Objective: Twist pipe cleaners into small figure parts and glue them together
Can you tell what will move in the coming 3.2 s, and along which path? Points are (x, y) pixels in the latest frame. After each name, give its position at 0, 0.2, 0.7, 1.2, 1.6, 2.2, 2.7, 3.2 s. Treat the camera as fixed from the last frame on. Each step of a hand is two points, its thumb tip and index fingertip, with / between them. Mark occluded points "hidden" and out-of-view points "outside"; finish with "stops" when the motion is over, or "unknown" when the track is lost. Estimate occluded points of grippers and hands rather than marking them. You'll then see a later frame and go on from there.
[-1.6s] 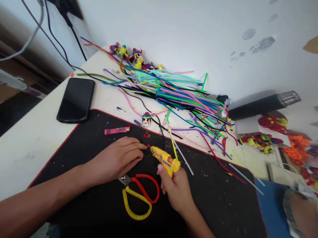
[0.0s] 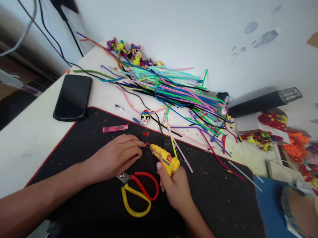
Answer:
yellow hot glue gun: (165, 159) (166, 159) (165, 159) (165, 160) (168, 162) (176, 154) (173, 156) (172, 157)
left hand: (139, 155)/(142, 157) (139, 154)/(142, 157) (139, 154)/(141, 157) (139, 154)/(141, 157) (139, 154)/(141, 157) (148, 143)/(144, 146) stops
right hand: (157, 162)/(158, 177) (157, 163)/(158, 178) (158, 163)/(158, 178) (158, 165)/(157, 178) (159, 166)/(156, 177) (169, 157)/(160, 160) (165, 160)/(158, 161) (164, 161)/(158, 160)

